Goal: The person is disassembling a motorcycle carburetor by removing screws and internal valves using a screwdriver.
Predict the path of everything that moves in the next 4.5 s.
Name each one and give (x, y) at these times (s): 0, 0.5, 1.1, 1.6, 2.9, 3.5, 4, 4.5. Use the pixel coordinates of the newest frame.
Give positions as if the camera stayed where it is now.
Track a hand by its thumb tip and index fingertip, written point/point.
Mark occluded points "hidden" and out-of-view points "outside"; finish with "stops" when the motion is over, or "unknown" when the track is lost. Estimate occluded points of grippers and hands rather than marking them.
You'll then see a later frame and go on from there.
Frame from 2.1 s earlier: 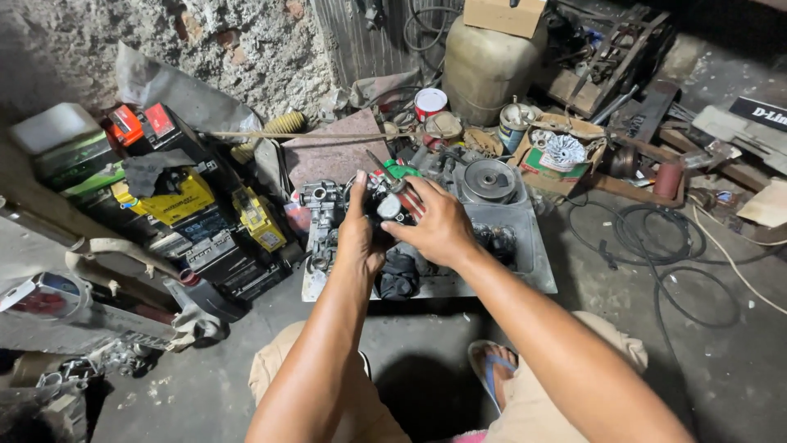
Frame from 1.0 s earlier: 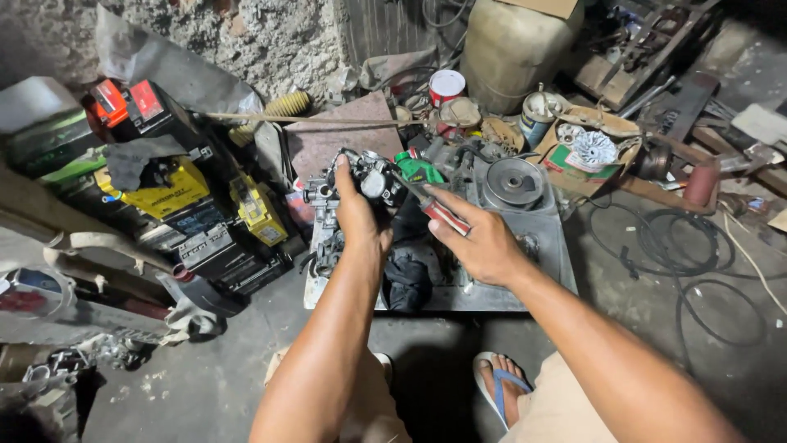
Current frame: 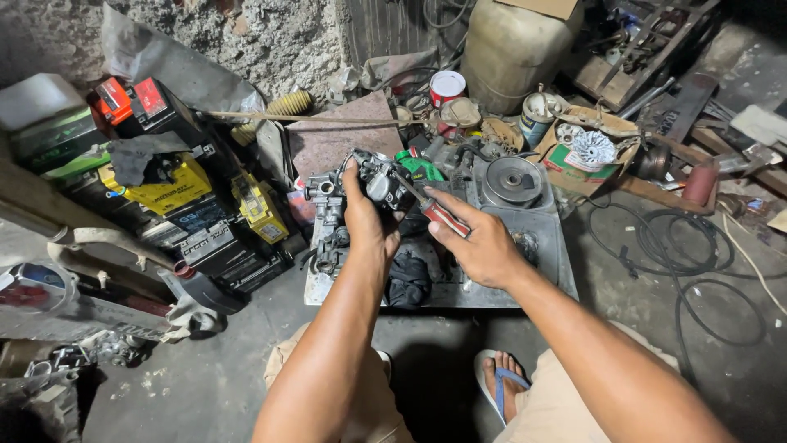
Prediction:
screwdriver with stars-and-stripes handle: (437, 212) (444, 212) (453, 215) (443, 217) (452, 224) (457, 232) (449, 223) (454, 218)
silver carburetor float bowl: (381, 186) (391, 187) (398, 187) (389, 191) (387, 193) (398, 195) stops
left hand: (351, 155)/(375, 168) (365, 165)/(358, 182) (372, 170)/(356, 186) (367, 158)/(352, 183) (365, 161)/(362, 171) (379, 166)/(348, 185) (371, 164)/(351, 177) (371, 167)/(347, 187)
right hand: (432, 226)/(427, 195) (452, 228)/(437, 200) (453, 235)/(449, 201) (454, 229)/(447, 215) (452, 243)/(433, 196) (451, 242)/(432, 199) (454, 247)/(448, 197) (465, 237)/(471, 214)

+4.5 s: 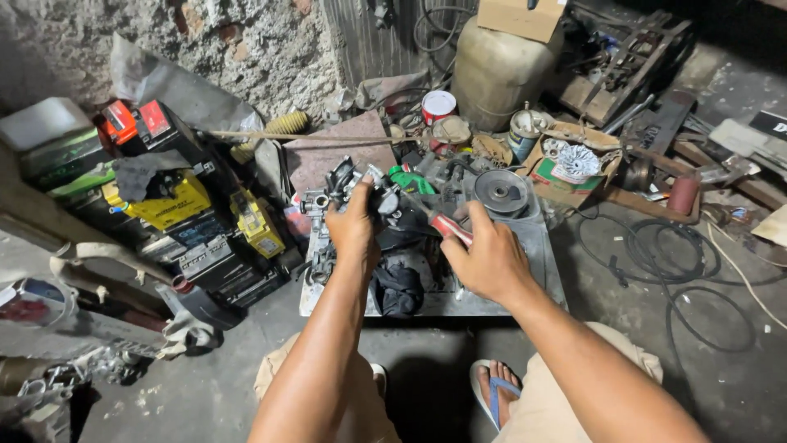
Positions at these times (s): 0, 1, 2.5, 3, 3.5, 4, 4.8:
screwdriver with stars-and-stripes handle: (440, 223) (435, 211) (437, 228) (436, 227) (436, 213) (441, 205) (438, 206)
left hand: (363, 177)/(341, 198) (352, 176)/(338, 202) (372, 186)/(352, 203) stops
right hand: (451, 241)/(456, 219) (478, 206)/(461, 207) (444, 228)/(439, 228) (449, 246)/(447, 225) (456, 227)/(459, 204) (461, 211)/(471, 195) (451, 220)/(464, 199)

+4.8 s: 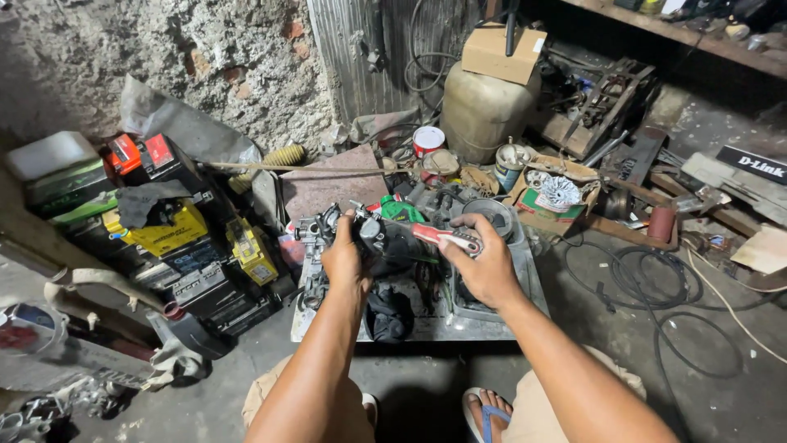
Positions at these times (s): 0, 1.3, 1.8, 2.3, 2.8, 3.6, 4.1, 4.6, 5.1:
right hand: (438, 246)/(450, 226) (449, 238)/(458, 218) (462, 229)/(453, 229) (446, 241)/(456, 220) (464, 227)/(452, 228) (457, 231)/(455, 220) (444, 240)/(453, 225) (454, 234)/(459, 219) (448, 241)/(450, 229)

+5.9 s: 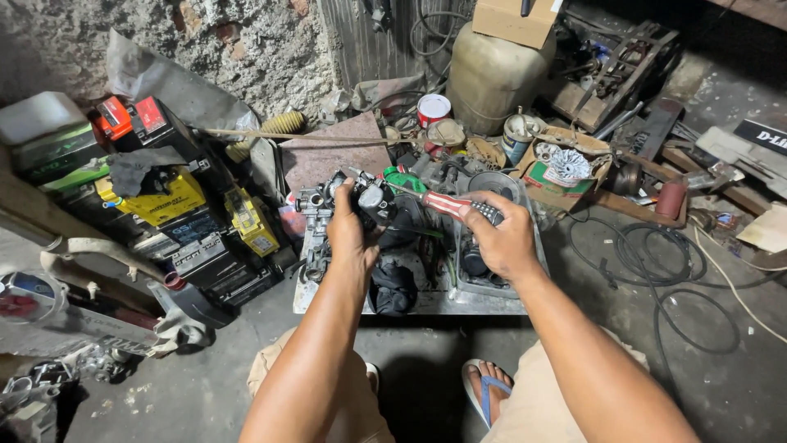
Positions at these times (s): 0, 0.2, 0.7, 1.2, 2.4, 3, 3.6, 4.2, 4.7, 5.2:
metal carburetor body: (353, 196) (353, 196) (357, 196) (380, 199) (406, 199) (399, 198) (394, 197) (382, 195) (375, 194) (369, 192)
screwdriver with stars-and-stripes handle: (438, 201) (439, 200) (453, 193) (431, 182) (493, 191) (442, 200) (487, 186) (491, 220) (472, 207) (445, 208)
silver carburetor float bowl: (370, 198) (370, 199) (373, 199) (394, 201) (422, 205) (420, 198) (460, 201) hidden hidden hidden
left hand: (351, 177)/(361, 194) (351, 177)/(361, 194) (354, 175)/(364, 193) (375, 178)/(382, 195) (409, 177)/(405, 201) (401, 177)/(397, 198) (378, 169)/(393, 183) (352, 173)/(375, 181) (340, 170)/(367, 178) (348, 178)/(364, 182)
right hand: (464, 212)/(463, 203) (465, 212)/(463, 203) (439, 223)/(446, 193) (412, 193)/(419, 196) (475, 209)/(492, 206) (419, 222)/(441, 214) (465, 201)/(484, 206) (489, 239)/(501, 231) (465, 225)/(481, 212) (442, 224)/(443, 200)

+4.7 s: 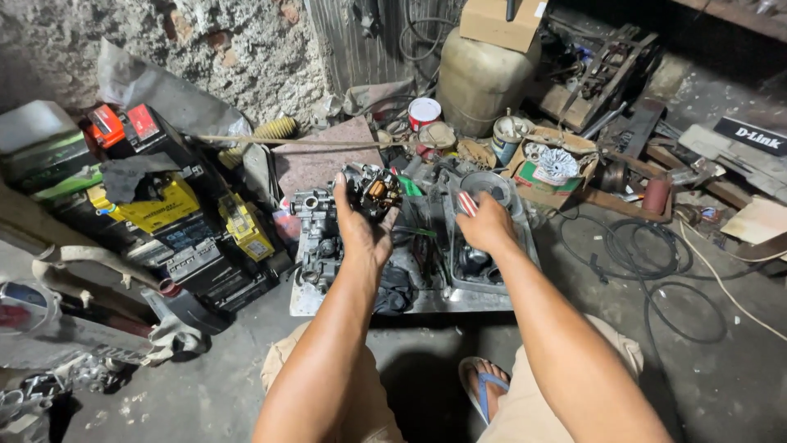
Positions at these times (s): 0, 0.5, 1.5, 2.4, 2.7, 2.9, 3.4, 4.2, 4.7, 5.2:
metal carburetor body: (371, 190) (365, 189) (359, 191) (362, 176) (362, 178) (359, 180) (356, 182) (363, 192) stops
screwdriver with stars-and-stripes handle: (466, 202) (440, 201) (436, 206) (448, 217) (447, 212) (441, 211) (440, 210) (443, 195) stops
left hand: (336, 166)/(362, 174) (344, 175)/(359, 179) (326, 172)/(354, 178) (350, 172)/(354, 177) (356, 171)/(356, 184) (350, 171)/(355, 183) (345, 173)/(353, 180) stops
right hand: (459, 219)/(475, 207) (437, 217)/(437, 194) (439, 222)/(437, 198) (458, 208)/(444, 205) (445, 226)/(442, 202) (441, 228)/(434, 197) (443, 227)/(435, 201) (460, 195)/(474, 175) (459, 190)/(476, 174) (461, 193)/(479, 164)

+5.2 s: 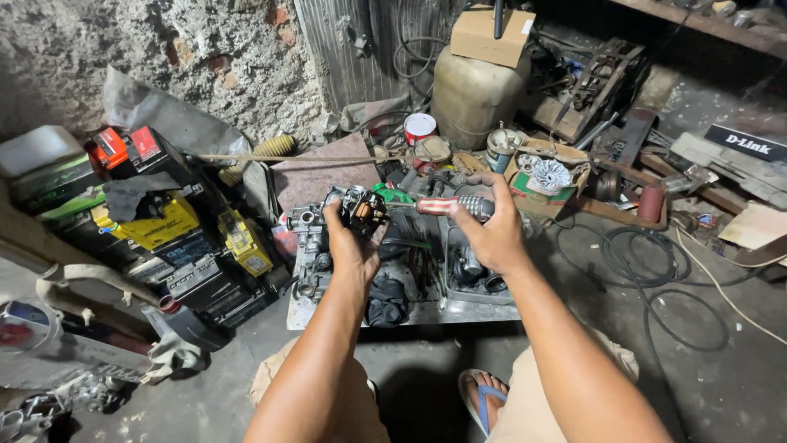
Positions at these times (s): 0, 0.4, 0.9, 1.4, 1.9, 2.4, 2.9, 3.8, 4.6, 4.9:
right hand: (448, 208)/(465, 180) (460, 196)/(467, 189) (453, 207)/(468, 186) (454, 200)/(460, 193) (467, 194)/(462, 200) (456, 205)/(465, 192) (451, 207)/(466, 187) (463, 197)/(462, 202) (446, 213)/(459, 188) (450, 209)/(464, 187)

